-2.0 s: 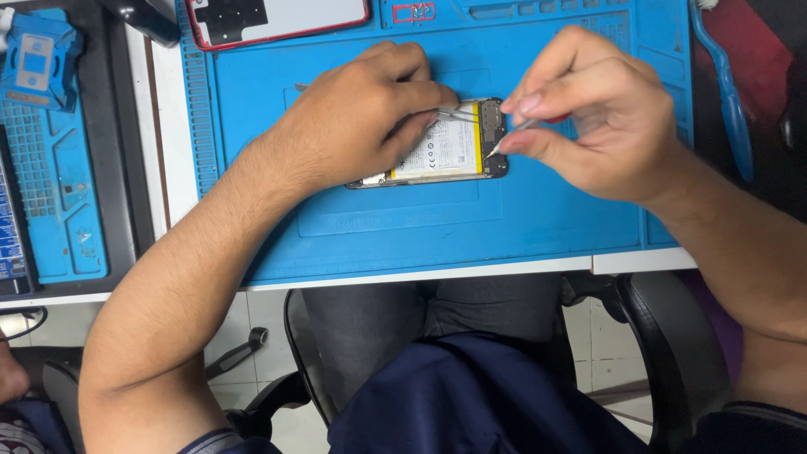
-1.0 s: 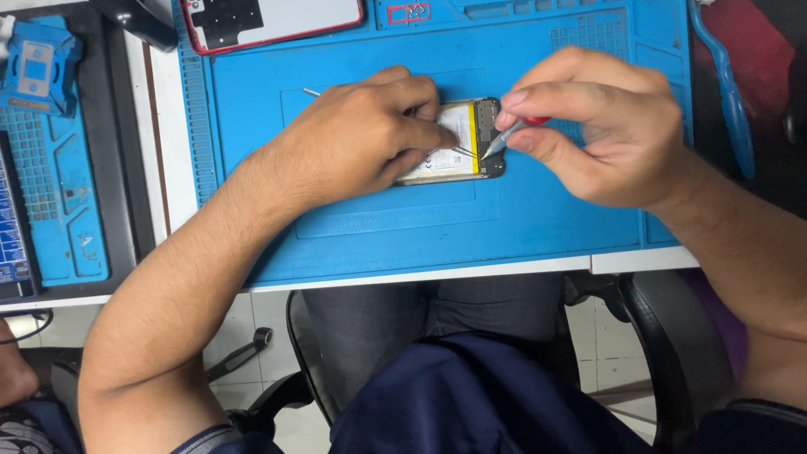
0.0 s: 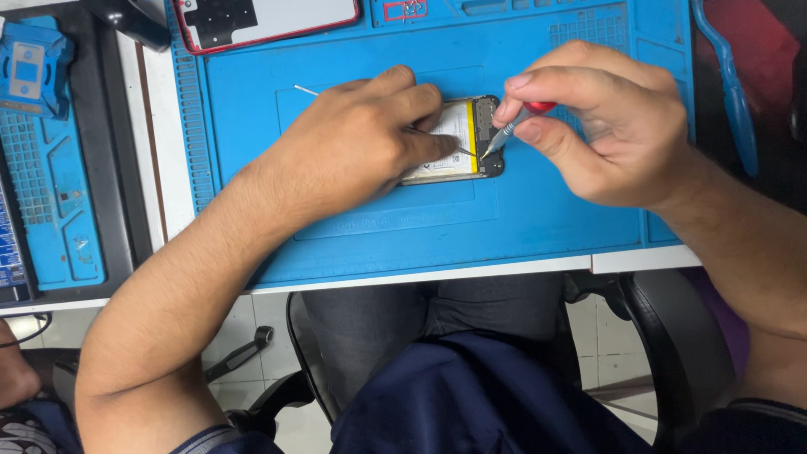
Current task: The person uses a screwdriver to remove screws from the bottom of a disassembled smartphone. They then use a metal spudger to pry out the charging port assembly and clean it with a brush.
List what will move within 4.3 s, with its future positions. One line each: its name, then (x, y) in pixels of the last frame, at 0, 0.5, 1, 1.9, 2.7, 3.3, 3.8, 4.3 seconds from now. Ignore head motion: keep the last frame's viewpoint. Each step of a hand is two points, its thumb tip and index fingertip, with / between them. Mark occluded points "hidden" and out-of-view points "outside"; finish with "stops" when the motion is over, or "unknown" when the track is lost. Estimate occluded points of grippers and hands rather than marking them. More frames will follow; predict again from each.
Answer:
red-capped precision screwdriver: (512, 127) (513, 125) (521, 119) (531, 110) (536, 102) (537, 100) (542, 78) (543, 76)
left hand: (425, 158)/(452, 148) (419, 155)/(451, 146) (431, 153)/(447, 137) (429, 155)/(452, 133) (441, 151)/(464, 137) (433, 151)/(456, 133) unknown
right hand: (514, 117)/(512, 92) (515, 114)/(519, 87) (524, 108)/(530, 76) (535, 95)/(541, 64) (536, 90)/(541, 54) (538, 88)/(543, 52) (550, 65)/(558, 25) (551, 66)/(559, 24)

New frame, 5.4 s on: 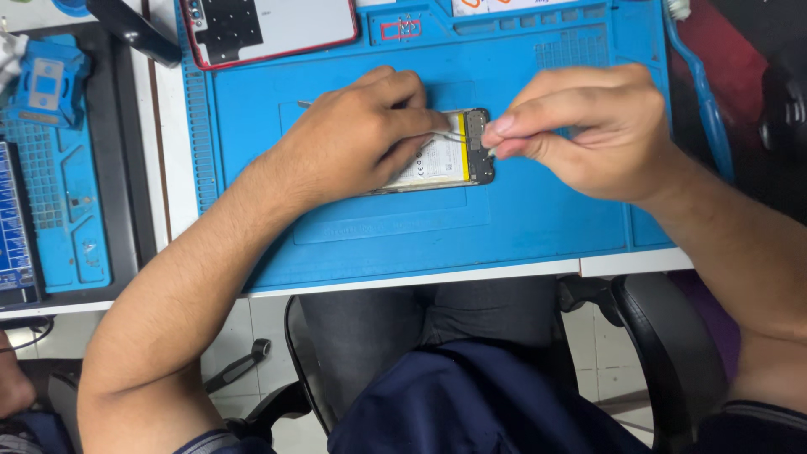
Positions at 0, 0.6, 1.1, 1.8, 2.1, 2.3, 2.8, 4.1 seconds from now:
red-capped precision screwdriver: (507, 141) (511, 130) (512, 128) (509, 134) (508, 123) (510, 128) (517, 121) (505, 125)
metal tweezers: (403, 126) (402, 125) (403, 128) (412, 137) (411, 138) stops
left hand: (426, 144)/(442, 129) (427, 145)/(443, 129) (430, 147)/(442, 132) (437, 160)/(449, 141) (439, 162)/(454, 142) (440, 162)/(455, 142) (433, 162)/(450, 150) (437, 166)/(445, 152)
right hand: (500, 139)/(506, 119) (508, 140)/(509, 106) (506, 138)/(512, 103) (498, 147)/(508, 113) (519, 129)/(509, 94) (508, 122)/(509, 93) (529, 112)/(518, 83) (505, 141)/(500, 100)

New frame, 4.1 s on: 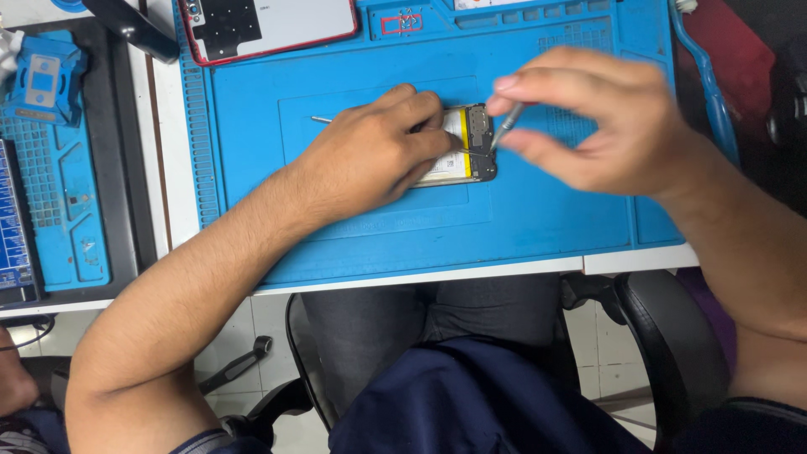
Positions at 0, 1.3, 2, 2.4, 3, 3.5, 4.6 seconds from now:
red-capped precision screwdriver: (509, 121) (533, 88) (514, 118) (517, 129) (513, 149) (510, 149) (517, 146)
metal tweezers: (416, 140) hidden (407, 100) (406, 109) (411, 132) (410, 136) (414, 143)
left hand: (439, 163)/(447, 148) (351, 34)/(363, 14) (411, 110)/(431, 94) (418, 123)/(437, 106) (433, 151)/(440, 137) (437, 158)/(444, 140) (439, 168)/(447, 153)
right hand: (509, 138)/(505, 96) (522, 91)/(548, 31) (497, 141)/(501, 83) (497, 155)/(516, 105) (517, 183)/(520, 141) (516, 174)/(517, 141) (522, 162)/(523, 137)

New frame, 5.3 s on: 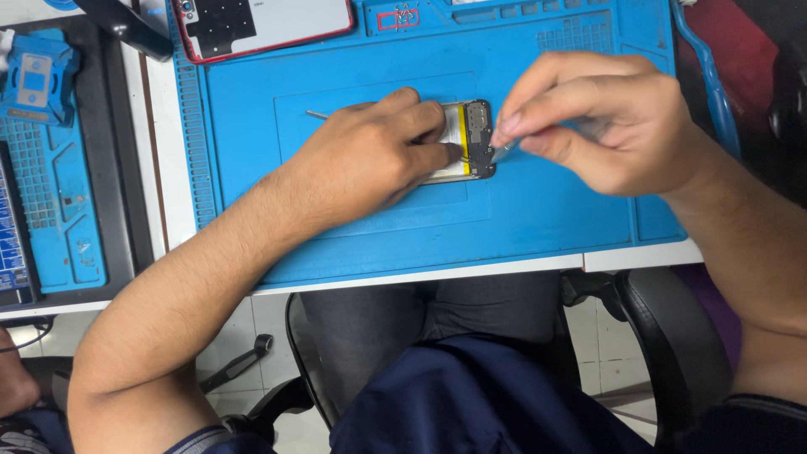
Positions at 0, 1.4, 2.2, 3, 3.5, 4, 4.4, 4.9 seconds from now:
red-capped precision screwdriver: (512, 143) (546, 62) (500, 126) (492, 162) (487, 164) (481, 165) hidden hidden
metal tweezers: (409, 144) hidden (397, 90) (399, 136) (402, 148) stops
left hand: (430, 168)/(449, 155) (346, 30)/(363, 6) (407, 102)/(417, 85) (413, 157)/(431, 138) (422, 173)/(441, 153) (422, 175)/(446, 160) (424, 179)/(443, 162) (423, 170)/(436, 164)
right hand: (522, 141)/(516, 130) (548, 70)/outside (488, 144)/(496, 76) (470, 184)/(475, 155) (468, 181)/(479, 145) (474, 198)/(488, 149) (488, 177)/(480, 165) (499, 162)/(494, 173)

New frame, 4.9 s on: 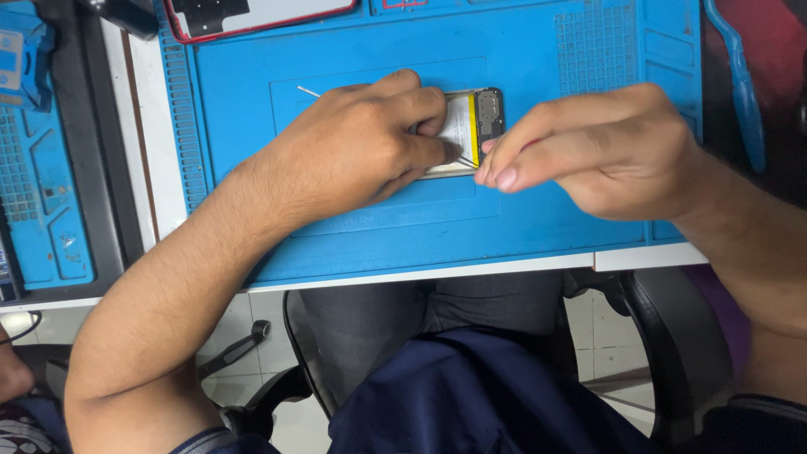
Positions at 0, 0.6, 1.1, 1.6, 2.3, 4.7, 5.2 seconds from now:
red-capped precision screwdriver: hidden hidden (505, 165) (518, 158) (502, 164) outside hidden
metal tweezers: (410, 137) (410, 134) (408, 139) (410, 134) (406, 141) outside (358, 4)
left hand: (429, 165)/(443, 157) (426, 167)/(447, 159) (427, 170)/(447, 155) (427, 162)/(448, 151) (428, 168)/(445, 157) (354, 7)/outside (354, 32)/outside
right hand: (513, 158)/(509, 171) (510, 158)/(496, 148) (508, 158)/(497, 149) (526, 150)/(515, 134) (495, 185)/(485, 139) outside unknown

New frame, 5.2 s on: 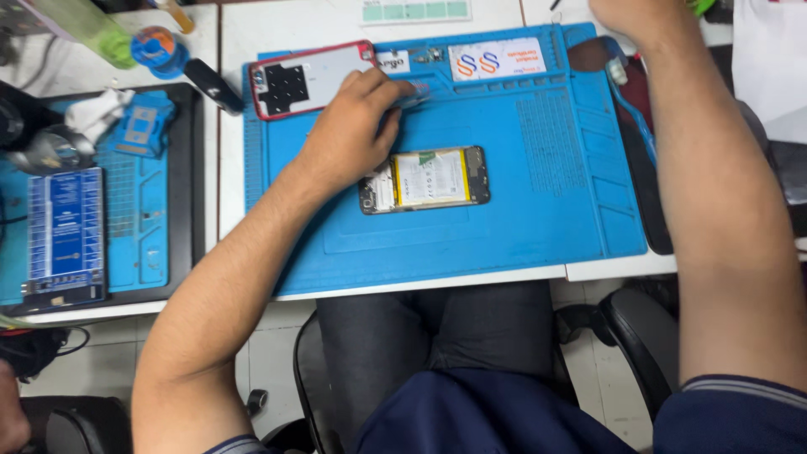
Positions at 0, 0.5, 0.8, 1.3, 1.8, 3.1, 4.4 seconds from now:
metal tweezers: (401, 100) (416, 104) (416, 108) (423, 115) (437, 109) hidden hidden
opened smartphone with exposed battery: (424, 179) (424, 179) (424, 179) (424, 179) (424, 179) (452, 176) (430, 74)
flat metal spudger: hidden hidden hidden hidden hidden (495, 151) (595, 49)
left hand: (396, 115)/(413, 90) (416, 112)/(416, 95) (420, 117)/(418, 100) (420, 127)/(430, 106) (431, 127)/(433, 110) (425, 212)/(458, 138) (421, 93)/(419, 48)

